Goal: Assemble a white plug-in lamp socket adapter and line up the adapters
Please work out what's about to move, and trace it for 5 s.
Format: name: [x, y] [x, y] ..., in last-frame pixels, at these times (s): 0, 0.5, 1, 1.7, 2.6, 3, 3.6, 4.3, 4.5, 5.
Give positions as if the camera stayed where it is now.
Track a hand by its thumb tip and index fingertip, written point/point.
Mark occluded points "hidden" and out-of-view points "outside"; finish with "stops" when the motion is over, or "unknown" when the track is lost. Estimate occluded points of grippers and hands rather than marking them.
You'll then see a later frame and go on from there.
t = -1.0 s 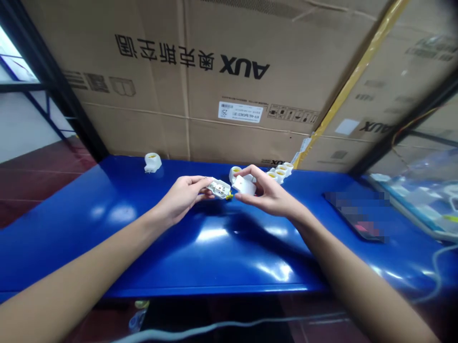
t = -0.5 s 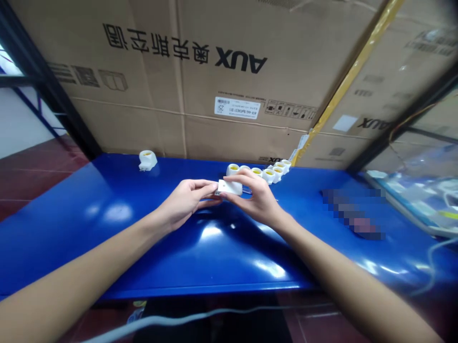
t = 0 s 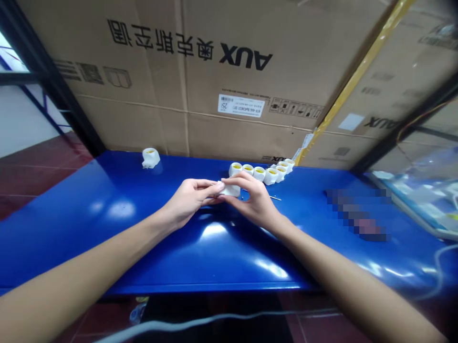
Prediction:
white lamp socket adapter body: [226, 193] [228, 192] [229, 191] [230, 191] [230, 191] [226, 185] [209, 169] [202, 175] [214, 179] [219, 182]
white plastic back cover: [230, 188] [227, 182] [226, 181] [243, 194] [235, 187] [232, 180] [212, 174] [205, 171] hidden hidden
yellow threaded socket insert: [232, 215] [232, 215] [232, 215] [232, 215] [232, 215] [232, 215] [232, 215] [239, 188] [241, 178] [230, 185]
left hand: [228, 185]/[228, 188] [222, 180]/[224, 181] [218, 180]/[222, 178] [225, 187]/[229, 188] [229, 190]/[230, 185] [227, 179]/[226, 175] [211, 160]/[209, 157] [203, 160]/[210, 166] [211, 170]/[219, 166] [221, 176]/[216, 170]
right hand: [221, 196]/[220, 184] [230, 176]/[227, 183] [231, 174]/[227, 182] [227, 207]/[227, 180] [223, 191]/[226, 175] [227, 184]/[227, 171] [217, 199]/[222, 184] [228, 198]/[237, 187] [236, 179]/[237, 177] [224, 193]/[230, 186]

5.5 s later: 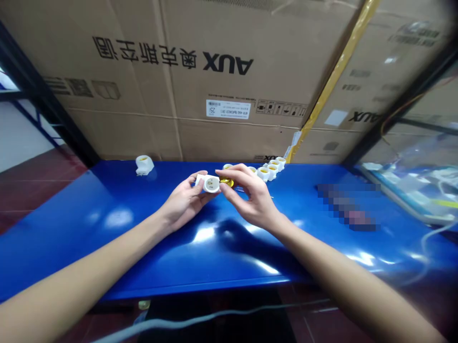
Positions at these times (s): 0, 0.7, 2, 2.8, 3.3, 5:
white lamp socket adapter body: [210, 184] [216, 191] [225, 225] [220, 226] [224, 227] [225, 230]
yellow threaded socket insert: [226, 182] [221, 193] [228, 225] [221, 226] [225, 227] [227, 229]
screwdriver with purple and red handle: hidden hidden [248, 179] [230, 206] [230, 210] [238, 195]
left hand: [212, 179]/[207, 174] [219, 187]/[215, 185] [234, 246]/[231, 223] [228, 249]/[228, 223] [216, 243]/[228, 225] unknown
right hand: [220, 188]/[215, 176] [216, 185]/[228, 189] [248, 168]/[245, 163] [230, 207]/[224, 205] [231, 208]/[222, 206] [229, 196]/[231, 186]

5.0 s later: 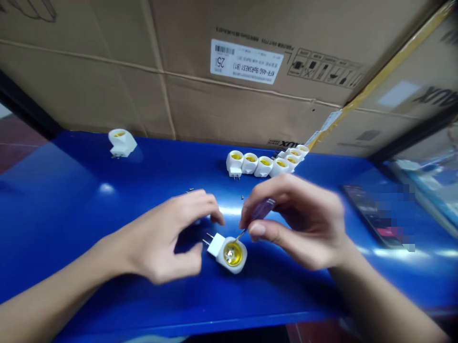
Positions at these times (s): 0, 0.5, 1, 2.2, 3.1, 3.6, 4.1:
screwdriver with purple and red handle: [255, 215] [278, 168] [274, 172] [273, 191] [264, 202] [264, 196] [268, 194]
small metal screw: [192, 190] hidden hidden [216, 197] [217, 196] [217, 191] [218, 191]
right hand: [246, 230]/[252, 213] [286, 150]/[290, 153] [284, 155]/[283, 158] [276, 190]/[291, 182] [266, 206]/[269, 199] [264, 199]/[270, 195] [270, 199]/[279, 193]

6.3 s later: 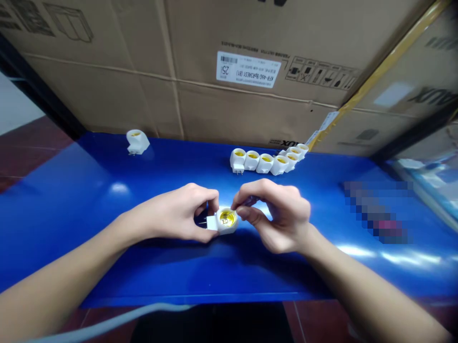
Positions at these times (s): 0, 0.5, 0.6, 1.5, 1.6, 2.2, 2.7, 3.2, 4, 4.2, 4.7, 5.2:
white lamp socket adapter body: [224, 221] [226, 222] [227, 222] [230, 225] [229, 225] [228, 225] [228, 224] [229, 223] [228, 223] [232, 220] [234, 226] [223, 215]
screwdriver with purple and red handle: [247, 202] [248, 197] [250, 194] [241, 200] [241, 201] [240, 197] [237, 200] [242, 193] [239, 198] [240, 195] [238, 199] [237, 198]
left hand: [213, 233]/[212, 222] [226, 235]/[225, 224] [225, 234]/[228, 223] [231, 238]/[224, 231] [230, 238]/[224, 231] [226, 238]/[235, 227] [224, 238]/[237, 232] [226, 238]/[235, 229] [236, 234]/[229, 220] [243, 239]/[227, 212] [236, 238]/[230, 219] [230, 221]/[218, 213]
right hand: [242, 210]/[239, 211] [228, 195]/[252, 207] [232, 188]/[259, 206] [239, 194]/[220, 183] [236, 198]/[230, 190] [226, 209]/[243, 191] [226, 211]/[240, 194] [226, 200]/[253, 192] [232, 195]/[233, 198] [228, 196]/[233, 205] [230, 198]/[230, 205] [224, 206]/[222, 212]

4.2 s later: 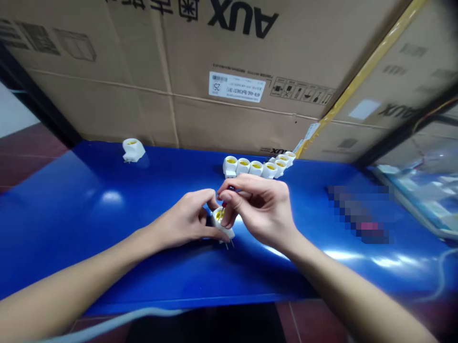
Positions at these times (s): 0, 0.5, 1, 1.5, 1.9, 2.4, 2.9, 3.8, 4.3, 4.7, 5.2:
screwdriver with purple and red handle: [226, 198] [224, 201] [224, 200] [244, 179] [244, 182] [244, 182] [253, 178] [247, 182] stops
small metal screw: hidden hidden hidden [197, 199] [197, 199] [204, 200] [211, 201] [212, 196] stops
left hand: [232, 242]/[218, 216] [226, 240]/[221, 223] [222, 225]/[209, 218] [197, 187]/[190, 191] [199, 195]/[195, 199] [203, 200]/[199, 205] [216, 203]/[208, 202] [218, 197]/[208, 201] stops
right hand: [215, 198]/[221, 208] [217, 200]/[218, 208] [212, 208]/[211, 214] [254, 160]/[246, 164] [257, 159]/[247, 163] [255, 159]/[247, 164] [279, 154]/[265, 164] [269, 167]/[260, 171] [274, 168]/[258, 167] [267, 163]/[257, 166] [261, 165]/[251, 167]

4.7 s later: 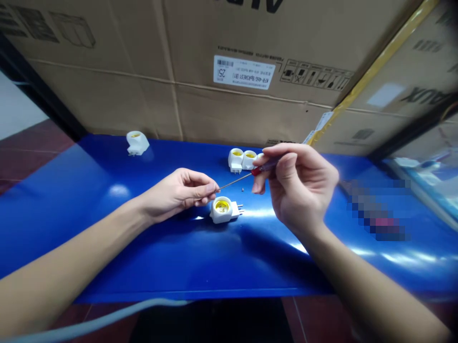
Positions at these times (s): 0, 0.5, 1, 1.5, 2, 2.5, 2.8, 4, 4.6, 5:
screwdriver with purple and red handle: [256, 171] [253, 172] [251, 173] [254, 171] [254, 170] [255, 170] [254, 170] [246, 182] [240, 187] [238, 188]
left hand: [224, 192]/[214, 197] [223, 188]/[215, 194] [222, 180]/[219, 195] [222, 183]/[216, 198] [224, 193]/[221, 193] [224, 191]/[222, 190] [226, 192]/[222, 190] [223, 224]/[226, 210] [222, 223]/[223, 212] [220, 221]/[224, 210]
right hand: [280, 151]/[267, 154] [274, 152]/[261, 156] [269, 155]/[258, 156] [274, 152]/[261, 154] [272, 151]/[261, 154] [275, 149]/[261, 154] [273, 149]/[260, 153] [253, 167]/[249, 169] [245, 177]/[241, 178] [241, 181]/[237, 181]

